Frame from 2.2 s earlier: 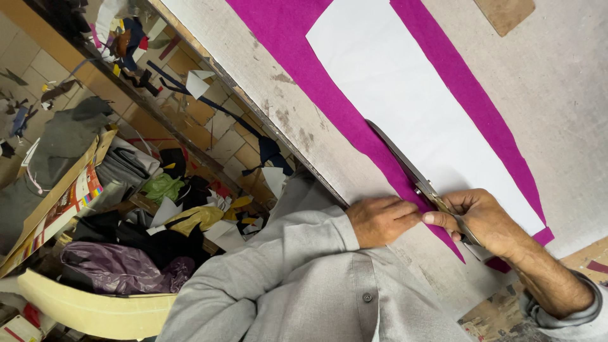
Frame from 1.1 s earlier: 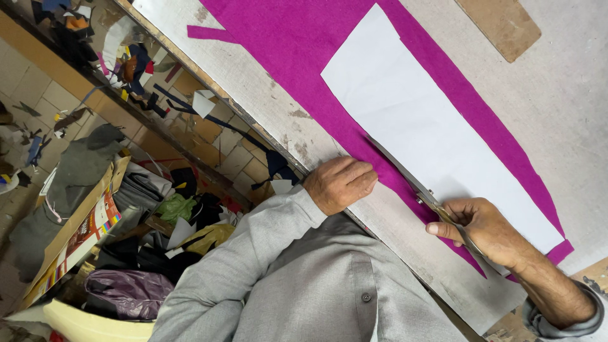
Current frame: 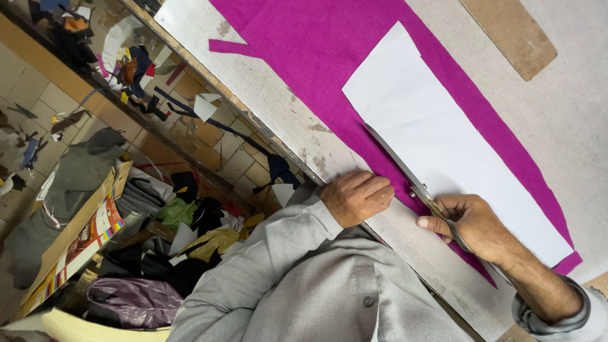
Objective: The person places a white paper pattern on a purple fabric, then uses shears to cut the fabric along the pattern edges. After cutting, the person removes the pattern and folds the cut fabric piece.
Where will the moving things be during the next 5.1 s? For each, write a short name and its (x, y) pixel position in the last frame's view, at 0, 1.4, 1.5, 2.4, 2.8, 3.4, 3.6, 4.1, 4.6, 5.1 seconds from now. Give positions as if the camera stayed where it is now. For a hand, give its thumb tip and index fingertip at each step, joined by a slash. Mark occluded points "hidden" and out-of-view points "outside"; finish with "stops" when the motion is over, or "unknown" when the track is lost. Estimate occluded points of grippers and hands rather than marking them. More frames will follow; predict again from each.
large metal shears: (422, 193) (398, 168) (396, 166) (393, 170) (465, 260) (567, 323) (577, 319) (588, 316) (598, 311) (604, 313)
purple fabric: (323, 48) (323, 42) (323, 42) (325, 30) (327, 40) stops
left hand: (390, 195)/(390, 188) (388, 197)/(386, 190) (387, 197)/(382, 193) (383, 195)/(378, 192) (400, 211)/(395, 209) (565, 286)/(571, 269) (570, 288)/(568, 264) (569, 286)/(561, 272) (539, 269)/(536, 264) (550, 276)/(544, 264)
right hand: (421, 225)/(438, 234) (397, 197)/(413, 210) (393, 195)/(409, 208) (392, 202)/(409, 216) (461, 303)/(479, 310) outside outside outside outside outside

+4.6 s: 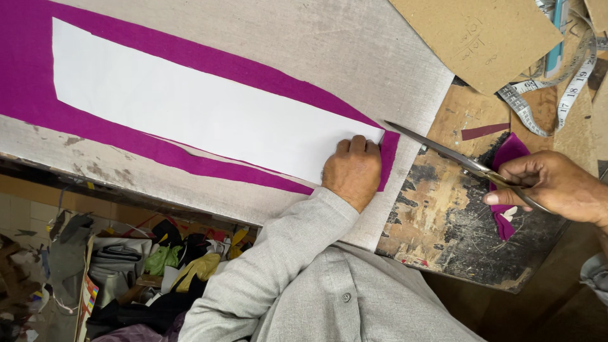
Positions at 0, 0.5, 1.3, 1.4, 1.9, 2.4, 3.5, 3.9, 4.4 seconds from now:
large metal shears: (474, 168) (481, 167) (479, 167) (476, 168) (504, 171) (453, 157) (447, 151) (430, 148) (425, 149)
right hand: (485, 200)/(505, 200) (493, 197)/(513, 200) (493, 199)/(512, 201) (492, 201)/(512, 202) (530, 211)/(541, 202) (466, 190)/(482, 183) (461, 185)/(493, 185) (444, 184)/(471, 178) (434, 180)/(465, 178)

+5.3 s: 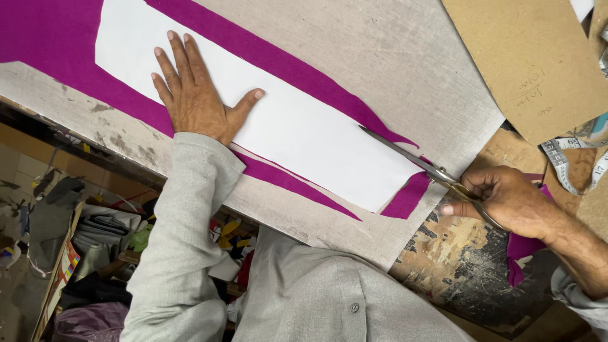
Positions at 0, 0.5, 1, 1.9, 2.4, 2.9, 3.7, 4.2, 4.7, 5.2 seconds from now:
large metal shears: (439, 176) (442, 176) (440, 177) (425, 166) (410, 154) (412, 149) (393, 137) (370, 130) (361, 127) (350, 121)
right hand: (444, 212)/(466, 210) (446, 217)/(473, 214) (444, 212)/(469, 214) (429, 203)/(455, 204) (416, 192)/(441, 190) (416, 186)/(447, 187) (397, 174)/(425, 173) (370, 162)/(397, 164) (361, 159)/(389, 163) (352, 156)/(381, 158)

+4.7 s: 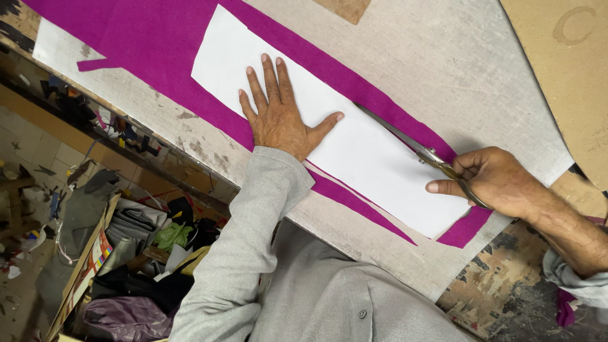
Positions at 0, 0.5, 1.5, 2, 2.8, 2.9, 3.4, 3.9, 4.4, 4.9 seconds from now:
large metal shears: (429, 158) (419, 151) (396, 137) (398, 135) (386, 125) (382, 124) (371, 118) (353, 106) (356, 104) (337, 93)
left hand: (343, 118)/(276, 60) (341, 118)/(276, 59) (285, 85)/(230, 20) stops
right hand: (428, 188)/(455, 195) (420, 185)/(447, 189) (395, 172)/(425, 178) (399, 169)/(426, 176) (386, 160)/(414, 167) (379, 156)/(410, 164) (370, 151)/(401, 157) (352, 139)/(384, 146) (357, 139)/(387, 145) (335, 126)/(367, 133)

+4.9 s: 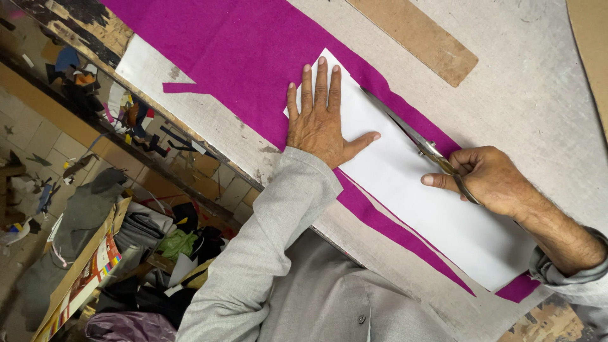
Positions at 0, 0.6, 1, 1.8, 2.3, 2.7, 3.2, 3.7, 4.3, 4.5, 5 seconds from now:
large metal shears: (428, 151) (424, 147) (416, 143) (405, 130) (395, 118) (396, 119) (391, 109) (394, 107) (388, 187) (346, 213) (326, 230)
purple fabric: (263, 52) (263, 52) (263, 52) (263, 52) (263, 52) (263, 52) (263, 52) (263, 52) (263, 52) (263, 52) (245, 47)
left hand: (378, 136)/(334, 68) (377, 135)/(333, 67) (375, 136)/(333, 67) (374, 136)/(331, 66) (373, 136)/(328, 65) (374, 136)/(328, 66) (373, 136)/(327, 65) (374, 137)/(327, 66) (273, 157)/(278, 145) (270, 154)/(279, 144) (273, 151)/(281, 151)
right hand: (425, 183)/(456, 193) (419, 177)/(452, 188) (413, 173)/(445, 184) (402, 163)/(431, 173) (393, 151)/(421, 162) (393, 150)/(421, 162) (388, 141)/(418, 151) (394, 137)/(422, 147) (372, 221)/(387, 231) (321, 238)/(331, 248) (296, 251)/(305, 261)

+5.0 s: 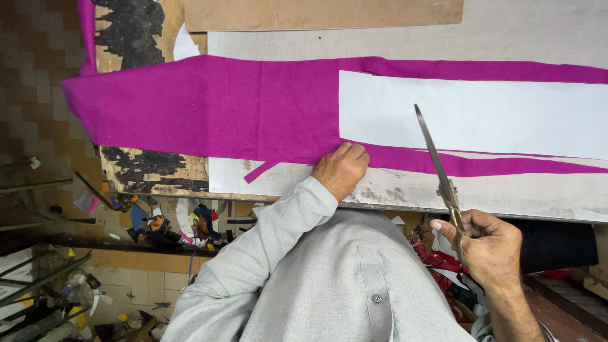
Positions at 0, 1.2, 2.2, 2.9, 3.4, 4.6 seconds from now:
large metal shears: (447, 193) (353, 237) (339, 186) (337, 188) (336, 171) (335, 153)
purple fabric: (285, 106) (277, 116) (277, 120) (280, 121) (280, 125) (275, 120)
left hand: (356, 164)/(361, 160) (324, 164)/(313, 156) (320, 161)/(314, 137) (312, 162)/(308, 142) (310, 165)/(313, 144) (306, 164)/(314, 146)
right hand: (437, 226)/(450, 230) (342, 268)/(344, 283) (328, 206)/(334, 222) (323, 204)/(330, 223) (320, 187)/(326, 205) (319, 169)/(320, 181)

